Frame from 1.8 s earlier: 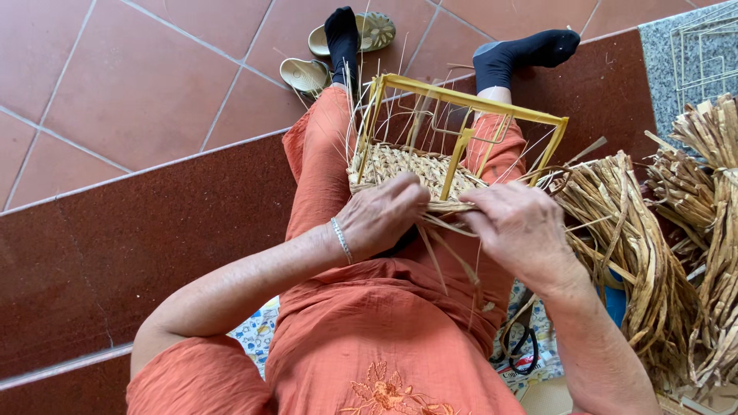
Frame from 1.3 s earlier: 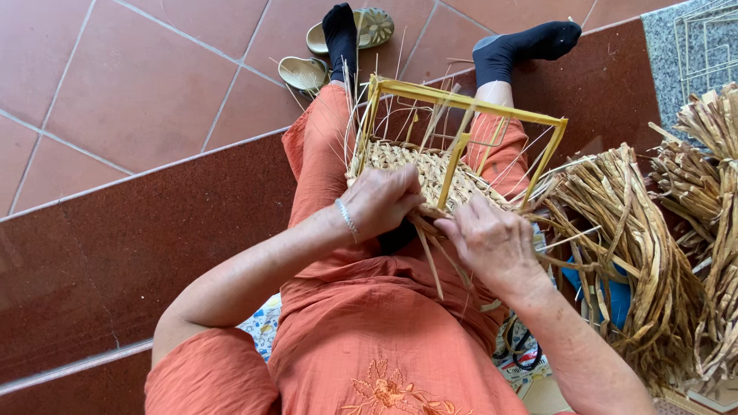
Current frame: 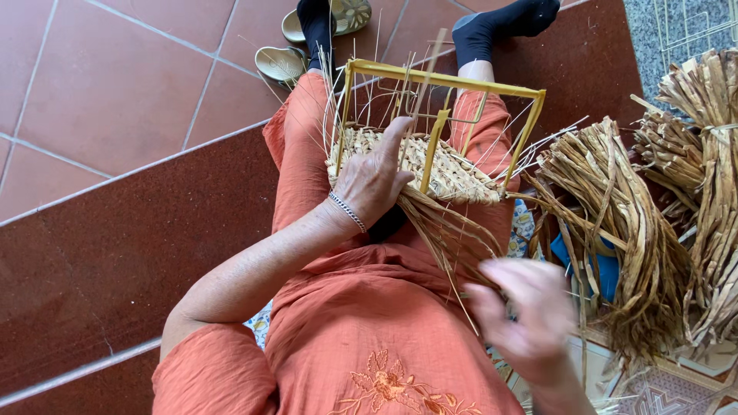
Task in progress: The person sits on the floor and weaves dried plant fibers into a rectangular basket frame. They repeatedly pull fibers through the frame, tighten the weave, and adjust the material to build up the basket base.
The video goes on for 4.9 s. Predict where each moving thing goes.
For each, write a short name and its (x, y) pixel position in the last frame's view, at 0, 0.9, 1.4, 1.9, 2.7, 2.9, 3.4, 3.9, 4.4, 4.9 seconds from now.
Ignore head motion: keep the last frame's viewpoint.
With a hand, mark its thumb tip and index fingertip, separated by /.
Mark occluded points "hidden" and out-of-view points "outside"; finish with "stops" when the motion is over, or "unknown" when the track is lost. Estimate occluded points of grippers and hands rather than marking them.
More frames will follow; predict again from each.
rectangular yellow basket frame with woven base: (429, 136) (425, 136) (425, 136) (414, 143) (428, 138) (424, 138) (428, 139) (428, 141) (436, 141) (438, 141)
dried fiber weaving strands: (444, 231) (464, 219) (520, 140) (432, 115) (431, 137) (445, 162) (455, 194) (493, 212) (500, 246) (423, 258)
left hand: (408, 176)/(402, 121) (412, 195)/(407, 192) (405, 176)/(399, 160) (396, 185)/(397, 168) (396, 209)/(405, 172) (386, 202)/(405, 171) (395, 205)/(407, 188) (393, 202)/(407, 186) (421, 217)/(430, 206) (438, 193)/(430, 181)
right hand: (470, 287)/(491, 271) (561, 209)/(490, 187) (726, 175)/(677, 148) (462, 179)/(469, 182) (449, 166)/(434, 159) (462, 191)/(451, 189) (458, 219)/(440, 215) (566, 235)/(552, 232) (593, 320)/(556, 313) (393, 381)/(398, 363)

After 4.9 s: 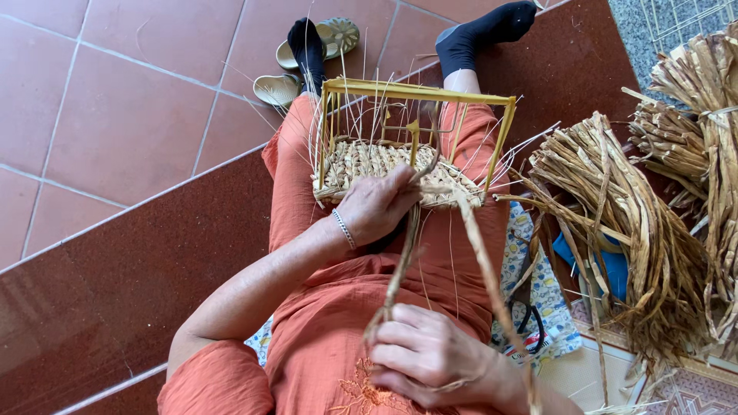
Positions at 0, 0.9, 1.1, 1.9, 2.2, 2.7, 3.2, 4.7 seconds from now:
dried fiber weaving strands: (404, 259) (420, 258) (423, 259) (423, 263) (426, 262) (428, 268) (426, 269) (421, 263)
left hand: (418, 195)/(409, 185) (424, 203)/(419, 189) (422, 200)/(423, 180) (421, 215)/(420, 206) (429, 192)/(421, 184) (429, 222)/(447, 196) (440, 209)/(441, 196) (434, 211)/(435, 203)
right hand: (376, 382)/(380, 363) (458, 203)/(467, 195) (445, 214)/(456, 212) (432, 205)/(437, 185) (432, 211)/(445, 208) (429, 256)/(418, 249) (425, 266)/(414, 263) (428, 257)/(417, 244)

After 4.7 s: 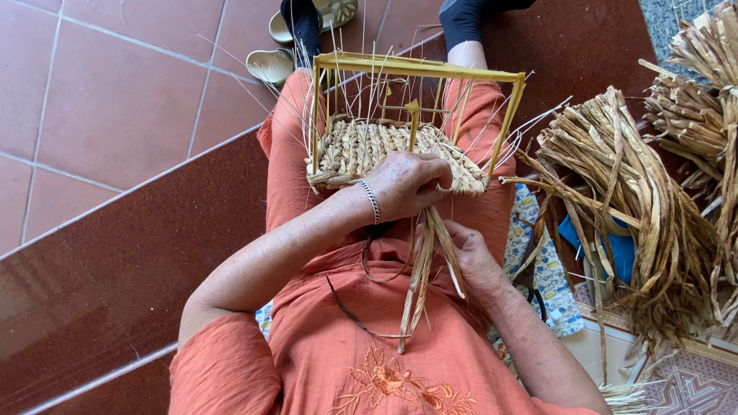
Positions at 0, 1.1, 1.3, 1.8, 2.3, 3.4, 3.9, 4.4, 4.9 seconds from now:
dried fiber weaving strands: (427, 248) (438, 233) (433, 241) (424, 244) (419, 231) (464, 221) (450, 219) (453, 242) (477, 246)
left hand: (440, 194)/(441, 185) (443, 179)/(436, 173) (449, 171)/(437, 163) (450, 165)/(440, 164) (435, 177)/(445, 176) (439, 194)/(446, 185) (446, 176)/(443, 163) (447, 193)/(464, 173) (465, 212)/(450, 194)
right hand: (434, 241)/(423, 228) (483, 212)/(470, 181) (446, 280)/(464, 212) (437, 250)/(445, 242) (411, 242)/(402, 226) (461, 185)/(475, 174) (462, 223)/(461, 221) (459, 226)/(452, 218) (490, 198)/(513, 196)

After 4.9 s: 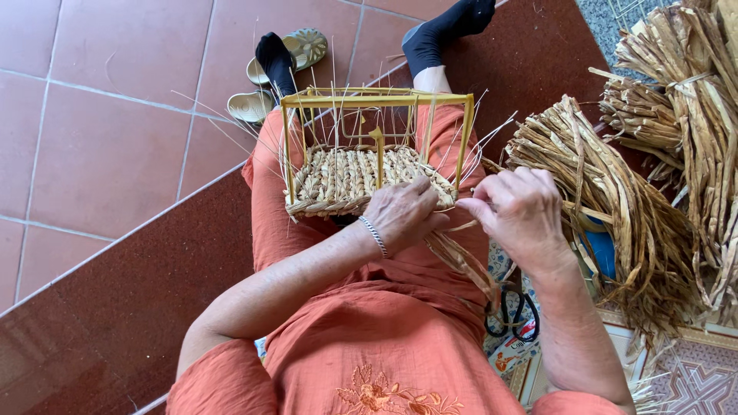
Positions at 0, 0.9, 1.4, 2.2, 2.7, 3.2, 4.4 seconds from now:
dried fiber weaving strands: (455, 251) (438, 235) (437, 239) (446, 239) (450, 240) (444, 219) (441, 231)
left hand: (442, 220)/(426, 204) (433, 193)/(428, 185) (409, 217)/(408, 199) (414, 200)/(408, 191) (416, 204)/(418, 190) (430, 194)/(430, 191) (422, 213)/(428, 203)
right hand: (461, 204)/(481, 199) (441, 200)/(440, 185) (454, 193)/(449, 193) (454, 178)/(450, 179) (442, 170)/(442, 165) (423, 247)/(438, 222) (444, 196)/(459, 193)

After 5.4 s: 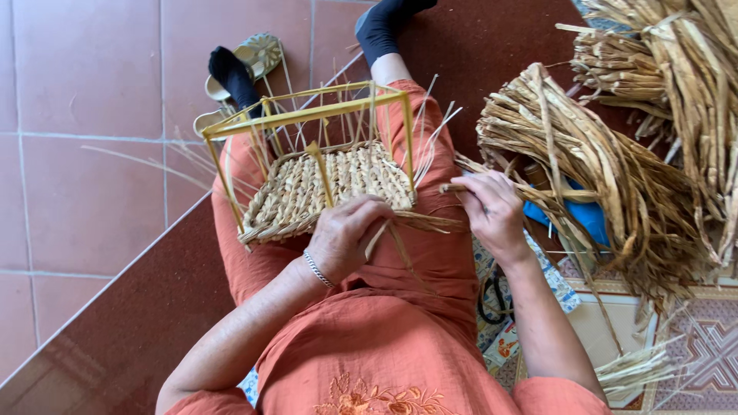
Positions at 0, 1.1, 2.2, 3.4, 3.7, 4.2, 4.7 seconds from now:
rectangular yellow basket frame with woven base: (321, 164) (319, 156) (320, 156) (315, 161) (311, 163) stops
dried fiber weaving strands: (421, 219) (407, 211) (422, 194) (411, 159) (413, 159) (420, 202) (452, 208)
left hand: (388, 222)/(387, 214) (386, 190)/(380, 188) (397, 196)/(405, 180) (391, 190)/(389, 179) (394, 192)/(393, 191) (382, 214)/(394, 186) (378, 222)/(404, 194)
right hand: (460, 189)/(456, 180) (408, 203)/(417, 192) (431, 200)/(427, 186) (407, 174)/(392, 145) (409, 178)/(397, 168) (443, 193)/(433, 181) (551, 193)/(541, 193)

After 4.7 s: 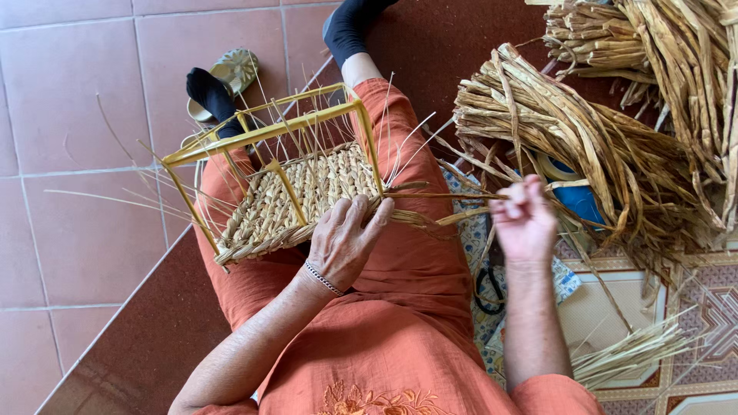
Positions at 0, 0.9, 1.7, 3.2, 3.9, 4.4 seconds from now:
dried fiber weaving strands: (438, 205) (417, 198) (400, 208) (407, 196) (394, 209) (394, 211)
left hand: (364, 228)/(385, 197) (373, 205)/(374, 194) (373, 203)/(375, 189) (367, 231)/(369, 208) (404, 299)/(412, 274) (407, 304)/(422, 275)
right hand: (540, 179)/(530, 180) (447, 125)/(447, 125) (396, 189)/(392, 183) (412, 205)/(412, 207) (398, 178)/(406, 169) (382, 193)/(381, 181)

